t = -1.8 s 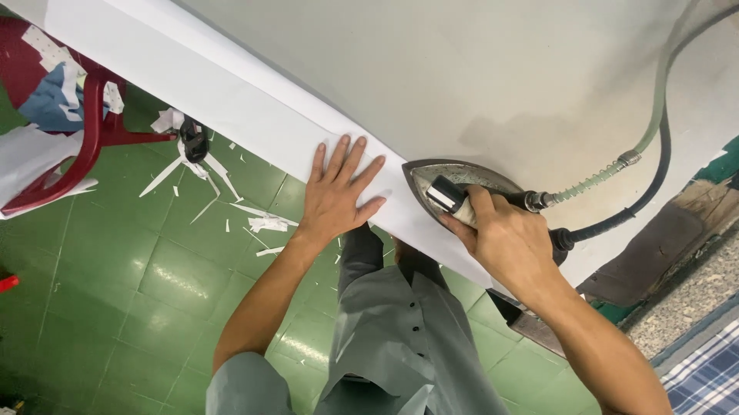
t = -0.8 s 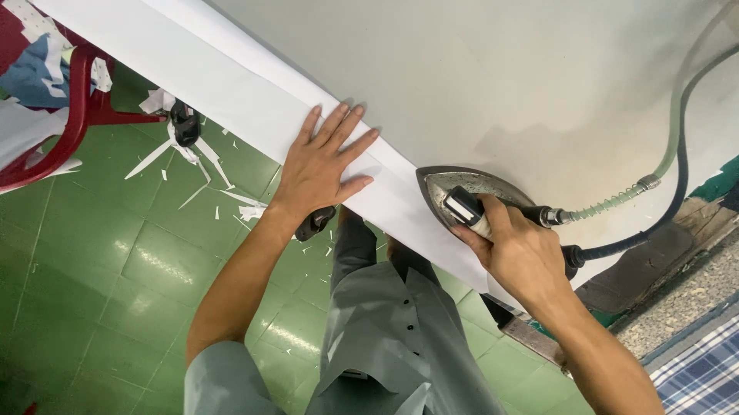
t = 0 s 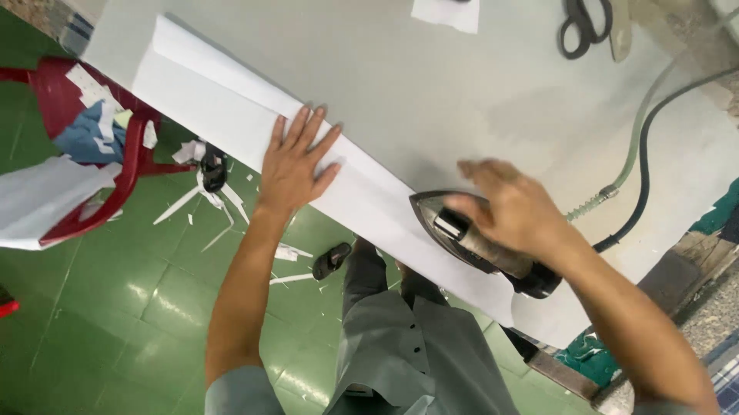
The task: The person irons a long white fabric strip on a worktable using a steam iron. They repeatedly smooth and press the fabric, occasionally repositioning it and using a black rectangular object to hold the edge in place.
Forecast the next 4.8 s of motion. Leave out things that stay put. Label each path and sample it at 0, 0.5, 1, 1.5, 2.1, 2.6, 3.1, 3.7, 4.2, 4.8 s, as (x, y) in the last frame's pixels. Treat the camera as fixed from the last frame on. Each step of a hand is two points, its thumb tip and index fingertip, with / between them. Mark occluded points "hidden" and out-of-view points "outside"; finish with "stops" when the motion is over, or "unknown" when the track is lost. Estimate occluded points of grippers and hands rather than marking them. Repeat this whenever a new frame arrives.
steam iron: (479, 236) (479, 236) (479, 236) (479, 236) (477, 228) (484, 234) (474, 223) (473, 224) (445, 203) (442, 201)
black rectangular block: hidden outside (651, 179) (524, 297) (560, 299) stops
long white fabric strip: (329, 179) (329, 168) (341, 182) (346, 186) (329, 175) (325, 172) (320, 166) (322, 174) stops
left hand: (341, 163)/(343, 126) (342, 166)/(343, 129) (340, 166)/(336, 126) (337, 165)/(341, 132) (394, 228)/(395, 195) (398, 222)/(398, 187) (389, 209)/(388, 174) (363, 178)/(360, 140) (360, 174)/(359, 136) (348, 167)/(346, 128)
right hand: (446, 201)/(457, 168) (426, 4)/outside (607, 248)/(728, 188) (525, 321)/(539, 285) (463, 248)/(475, 216) (467, 251)/(476, 221) (455, 239)/(465, 209) (454, 239)/(465, 210) (426, 212)/(437, 187) (422, 210)/(434, 183)

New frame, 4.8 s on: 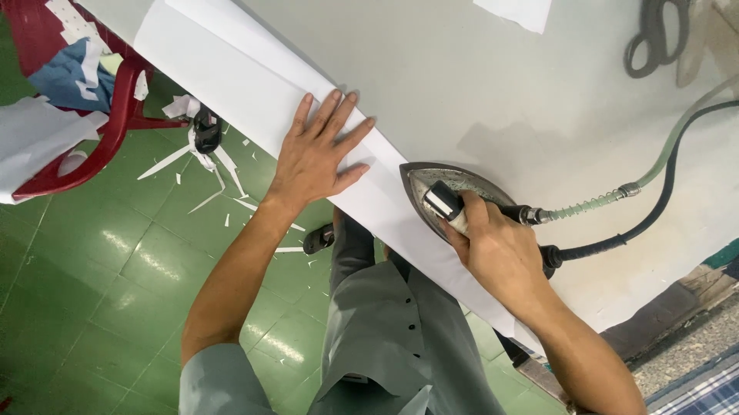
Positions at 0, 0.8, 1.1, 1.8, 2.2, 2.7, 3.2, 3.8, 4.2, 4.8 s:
steam iron: (468, 212) (442, 190) (442, 192) (406, 152) (394, 145) (399, 163) (402, 154) (480, 129) (547, 213) (540, 304)
black rectangular block: (563, 316) (563, 316) (563, 316) (563, 316) (563, 316) (538, 309) (514, 302) (425, 201) (310, 88) (310, 88)
long white fabric strip: (335, 167) (337, 158) (341, 159) (343, 163) (350, 162) (350, 162) (350, 162) (350, 162) (350, 162) (343, 161)
left hand: (372, 163)/(377, 120) (330, 123)/(330, 74) (331, 125)/(331, 76) (330, 118)/(332, 71) (273, 126)/(261, 92) (520, 334)/(533, 310) (496, 294)/(499, 283) (387, 189)/(426, 176) (364, 168)/(361, 134) (449, 263)/(458, 228)
right hand: (450, 223)/(467, 196) (424, 226)/(444, 198) (480, 251)/(463, 225) (369, 155)/(405, 137) (352, 147)/(386, 118) (426, 200)/(413, 181) (400, 177)/(405, 139) (457, 123)/(486, 90) (541, 202)/(563, 187) (514, 313)/(533, 287)

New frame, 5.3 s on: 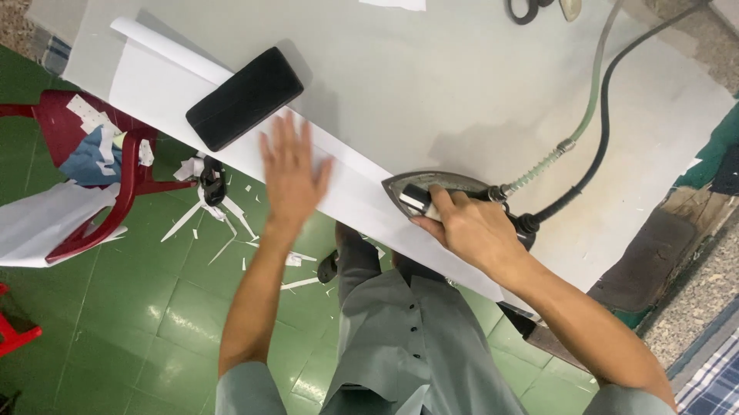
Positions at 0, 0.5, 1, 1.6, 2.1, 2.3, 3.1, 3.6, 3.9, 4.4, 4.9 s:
steam iron: (453, 207) (471, 130) (470, 128) (402, 145) (380, 153) (372, 146) (343, 130) (325, 119) (324, 119) (281, 94) (271, 88)
black rectangular block: (245, 99) (327, 160) (485, 239) (431, 218) stops
long white fabric strip: (306, 167) (306, 167) (306, 167) (310, 173) (304, 166) (296, 165) (296, 161) stops
left hand: (331, 156)/(310, 120) (346, 189)/(350, 144) (493, 267)/(510, 239) (311, 157)/(302, 114) (310, 151)/(300, 112) (290, 129)/(274, 87) (274, 122)/(261, 78) (244, 103)/(228, 58) (245, 103)/(229, 59) (225, 93)/(210, 48) (214, 85)/(198, 42)
right hand: (420, 222)/(435, 190) (443, 119)/(471, 99) (452, 117)/(474, 91) (380, 155)/(405, 120) (354, 167)/(374, 132) (346, 160)/(366, 126) (319, 148)/(338, 113) (301, 137)/(321, 105) (301, 136)/(321, 103) (256, 108)/(279, 77) (241, 101)/(266, 74)

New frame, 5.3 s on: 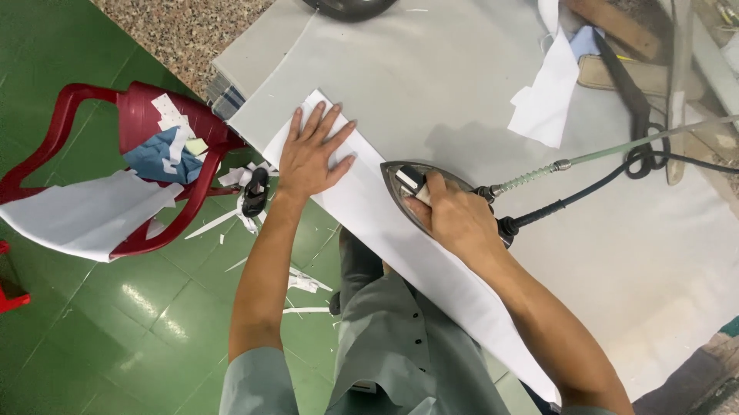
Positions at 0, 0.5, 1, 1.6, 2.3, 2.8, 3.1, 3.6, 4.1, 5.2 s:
steam iron: (436, 202) (464, 230) (463, 227) (434, 196) (433, 194) (421, 181) (419, 180) (408, 172) (400, 163) (350, 109)
left hand: (355, 155)/(358, 124) (356, 160)/(356, 129) (386, 209)/(386, 173) (372, 182)/(367, 150) (373, 187)/(379, 146) (363, 173)/(367, 132) (359, 168)/(362, 125) (357, 166)/(360, 125) (343, 150)/(344, 108) (331, 132)/(270, 80)
right hand: (409, 203)/(432, 182) (438, 235)/(457, 213) (438, 235)/(456, 211) (410, 202)/(431, 181) (409, 202)/(429, 179) (399, 188)/(420, 168) (397, 188)/(418, 166) (384, 179)/(408, 158) (376, 170)/(401, 148) (323, 104)/(352, 91)

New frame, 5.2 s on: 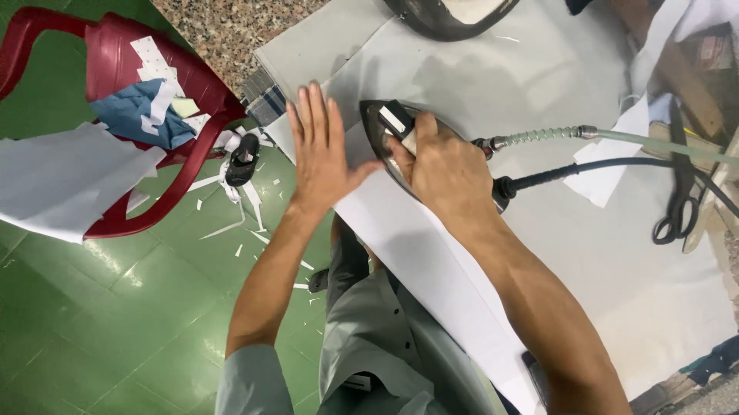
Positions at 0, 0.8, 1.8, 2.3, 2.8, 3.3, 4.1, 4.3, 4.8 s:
steam iron: (421, 152) (422, 166) (400, 133) (444, 115) (524, 266) (437, 312) outside outside (634, 396)
black rectangular block: (533, 371) hidden (443, 230) (424, 209) (398, 132) (423, 186) (519, 359) (535, 381) (443, 233)
long white fabric strip: (416, 242) (421, 263) stops
left hand: (388, 165)/(331, 99) (522, 343)/(506, 344) (443, 246)/(452, 267) (386, 206)/(439, 213) (366, 151)/(407, 121) (393, 200)/(439, 180) (495, 366)/(544, 370) (516, 383)/(560, 399) (438, 267)/(471, 238)
right hand: (393, 142)/(426, 130) (388, 134)/(424, 133) (356, 105)/(394, 95) (394, 96)/(431, 82) (491, 243)/(516, 244) (406, 303)/(435, 294) outside outside (655, 381)/(668, 388)

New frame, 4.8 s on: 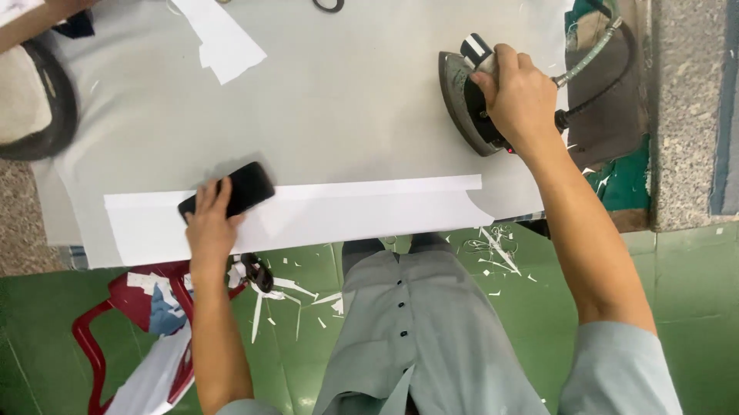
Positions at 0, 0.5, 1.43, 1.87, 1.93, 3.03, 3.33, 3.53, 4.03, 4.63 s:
steam iron: (491, 101) (482, 101) (448, 62) (445, 57) (446, 58) (473, 92) stops
black rectangular block: (226, 195) (256, 140) (303, 127) stops
wooden ruler: (40, 20) (40, 20) (40, 20) hidden hidden (416, 289) (414, 288) (414, 287) (401, 287) (218, 107)
left hand: (240, 216)/(226, 178) (267, 161)/(253, 122) outside unknown
right hand: (478, 71)/(500, 58) (510, 128)/(503, 87) (433, 44)/(469, 34) (425, 37)/(459, 28) (424, 38)/(457, 27) (449, 81)/(472, 62) (450, 80)/(472, 59) (450, 80)/(473, 59) (451, 82)/(475, 63) (451, 93)/(476, 73)

